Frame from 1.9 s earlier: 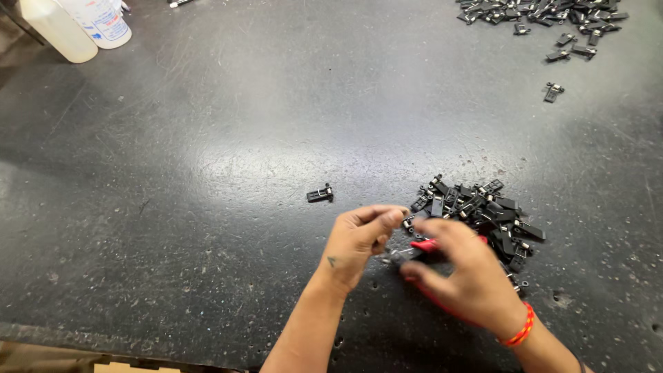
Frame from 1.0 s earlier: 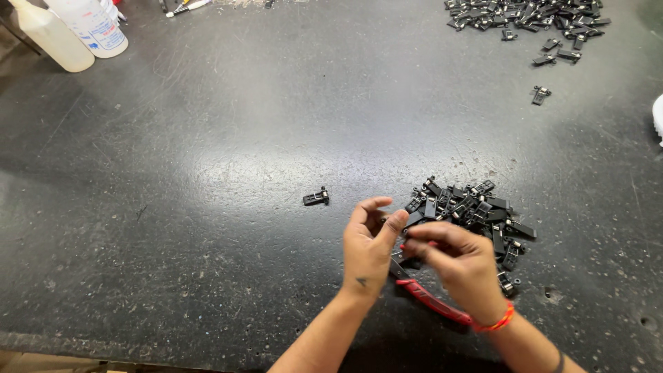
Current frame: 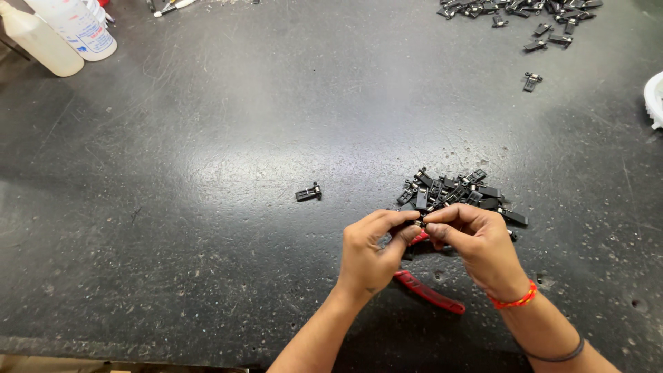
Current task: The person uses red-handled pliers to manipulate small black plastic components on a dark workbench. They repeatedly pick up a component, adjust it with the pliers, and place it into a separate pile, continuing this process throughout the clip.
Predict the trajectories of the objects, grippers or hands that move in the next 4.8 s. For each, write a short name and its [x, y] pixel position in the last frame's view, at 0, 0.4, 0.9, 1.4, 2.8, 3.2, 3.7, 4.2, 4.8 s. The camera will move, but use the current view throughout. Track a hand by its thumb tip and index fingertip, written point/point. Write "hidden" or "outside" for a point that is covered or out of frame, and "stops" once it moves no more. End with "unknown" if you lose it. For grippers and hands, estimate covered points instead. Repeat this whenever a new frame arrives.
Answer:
red-handled pliers: [418, 264] [418, 264] [418, 264] [418, 264] [418, 264] [411, 262] [418, 241] stops
black plastic clip with metal roller: [412, 223] [371, 198] [279, 154] stops
black plastic clip with metal roller: hidden [400, 216] [397, 211] [398, 222] [406, 220] [340, 213] [375, 214] stops
left hand: [416, 228]/[417, 212] [371, 201]/[370, 190] [397, 220]/[399, 195] [398, 220]/[395, 216] [401, 222]/[407, 211] [357, 193]/[361, 186] [377, 210]/[384, 206] stops
right hand: [434, 227]/[429, 221] [439, 211]/[430, 201] [446, 200]/[439, 193] [413, 227]/[409, 236] [412, 228]/[404, 236] [420, 289]/[396, 234] [403, 251]/[398, 203] [406, 247]/[405, 214] [400, 250]/[399, 203]

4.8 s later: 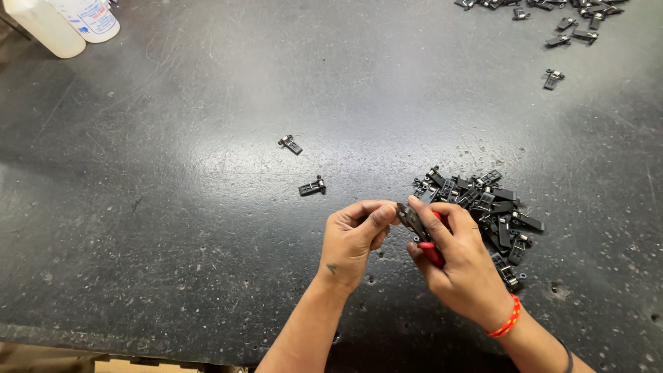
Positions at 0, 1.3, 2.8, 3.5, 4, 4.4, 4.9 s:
red-handled pliers: [430, 241] [439, 245] [425, 264] stops
black plastic clip with metal roller: [385, 214] [386, 215] [408, 228] [386, 233] [412, 220] [420, 220] [420, 227]
left hand: [387, 209]/[396, 208] [383, 206]/[392, 207] [408, 218]/[415, 228] [373, 203]/[389, 185] [405, 216]/[409, 200] [416, 224]/[418, 207] [424, 233]/[425, 217]
right hand: [411, 248]/[412, 199] [413, 253]/[405, 212] [420, 236]/[417, 213] [400, 248]/[404, 238] [437, 222]/[433, 211] [442, 226]/[436, 220] [441, 230]/[436, 222]

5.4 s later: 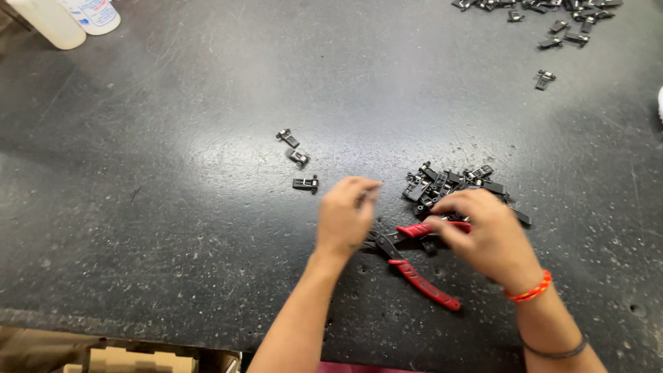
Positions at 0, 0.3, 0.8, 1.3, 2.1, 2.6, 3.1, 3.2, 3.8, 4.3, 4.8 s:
red-handled pliers: [416, 256] [416, 256] [416, 256] [416, 256] [412, 256] [421, 220] [419, 233] [421, 234] [417, 238] [417, 266] [417, 266]
black plastic clip with metal roller: hidden [422, 188] [401, 208] [401, 207] [345, 208] [356, 201] [369, 212] [370, 213] [360, 201] [397, 228] [381, 227]
left hand: [374, 191]/[377, 182] [413, 195]/[425, 170] [400, 206]/[403, 190] [395, 204]/[397, 211] [361, 193]/[365, 183] [368, 196]/[373, 189] [380, 210]/[385, 203] [380, 212]/[384, 205] [363, 198]/[370, 190] [399, 218]/[411, 221] [375, 193]/[393, 193]
right hand: [430, 222]/[437, 209] [438, 212]/[442, 203] [422, 220]/[416, 209] [399, 226]/[406, 230] [404, 281]/[404, 216] [432, 243]/[418, 188] [410, 249]/[402, 198] [410, 250]/[401, 199] [398, 253]/[399, 209] [409, 234]/[410, 220] [384, 250]/[384, 235]

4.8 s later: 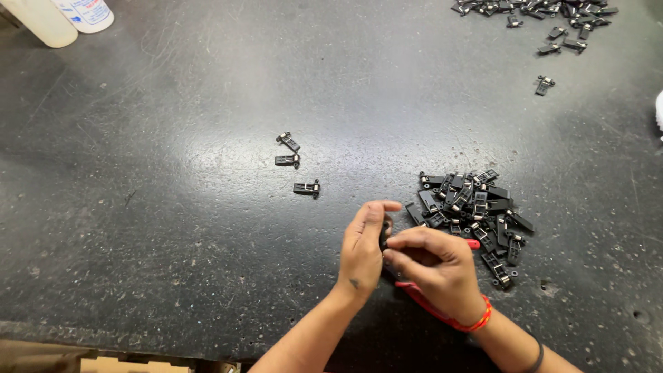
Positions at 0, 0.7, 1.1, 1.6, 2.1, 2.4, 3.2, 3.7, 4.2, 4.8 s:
red-handled pliers: [425, 278] [425, 278] [425, 278] [425, 278] [425, 278] [425, 278] [431, 279] [443, 310] [491, 288] [522, 255]
black plastic clip with metal roller: [385, 236] [405, 222] [408, 229] [410, 227] [417, 236] [413, 233] [308, 170] stops
pile of black plastic clips: [473, 209] [473, 209] [473, 209] [473, 209] [473, 209] [473, 209] [470, 207] [467, 192] [467, 186] [467, 186]
left hand: [380, 202]/[398, 202] [404, 227]/[405, 209] [412, 234]/[408, 215] [410, 232]/[411, 217] [418, 243]/[418, 225] [411, 235]/[412, 220] [424, 268]/[417, 233] [446, 280]/[444, 264] [413, 244]/[405, 228] [404, 241]/[413, 227]
right hand: [390, 260]/[390, 245] [431, 228]/[427, 220] [434, 229]/[427, 225] [433, 235]/[426, 227] [437, 241]/[429, 235] [432, 237]/[426, 228] [496, 268]/[480, 252] [438, 228]/[441, 223] [472, 310]/[480, 280] [427, 246]/[426, 253]

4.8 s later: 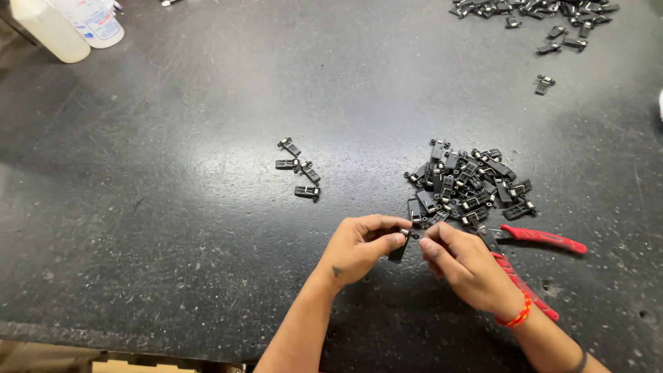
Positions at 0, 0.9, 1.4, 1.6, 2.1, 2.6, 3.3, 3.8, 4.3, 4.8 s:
red-handled pliers: [518, 254] [518, 254] [518, 258] [498, 255] [441, 272] [451, 281] [452, 288] stops
black plastic clip with metal roller: [400, 245] [417, 234] [376, 220] [378, 227] [386, 233] [387, 234] [388, 227] [380, 239] [363, 229] [390, 219]
left hand: [402, 240]/[410, 227] [418, 235]/[427, 232] [388, 215]/[388, 197] [397, 222]/[401, 212] [404, 236]/[408, 232] [407, 238]/[411, 233] [389, 220]/[397, 217] [370, 213]/[390, 201] [348, 200]/[373, 218] [388, 212]/[389, 201]
right hand: [424, 245]/[424, 252] [431, 236]/[409, 242] [524, 286]/[511, 235] [483, 264]/[478, 220] [429, 282]/[427, 231] [436, 287]/[436, 247] [417, 228]/[417, 220] [390, 251]/[386, 237] [410, 231]/[404, 220] [420, 225]/[414, 216]

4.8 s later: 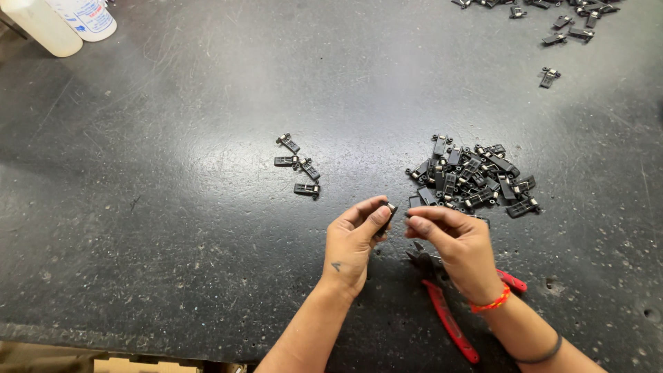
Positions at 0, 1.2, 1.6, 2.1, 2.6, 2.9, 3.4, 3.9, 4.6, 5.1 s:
red-handled pliers: [454, 288] [454, 288] [454, 288] [454, 288] [454, 288] [454, 288] [454, 288] [447, 286] [438, 254] [439, 257]
black plastic clip with metal roller: [385, 219] [411, 223] [268, 183] stops
black plastic clip with metal roller: [413, 208] [413, 208] [413, 208] [394, 228] [405, 232] [402, 232] [415, 223] [363, 223] [383, 225] [376, 229]
left hand: [385, 210]/[386, 199] [410, 231]/[410, 216] [371, 197]/[374, 187] [409, 237]/[401, 221] [406, 229]/[405, 226] [396, 222]/[400, 219] [397, 216]/[402, 211] [377, 211]/[379, 195] [393, 223]/[397, 216] [397, 228]/[399, 222]
right hand: [418, 223]/[412, 214] [431, 222]/[423, 216] [469, 197]/[459, 192] [425, 231]/[418, 224] [408, 247]/[410, 247] [408, 243]/[408, 259] [426, 226]/[414, 234] [437, 323]/[443, 245] [423, 262]/[410, 212] [422, 259]/[414, 222]

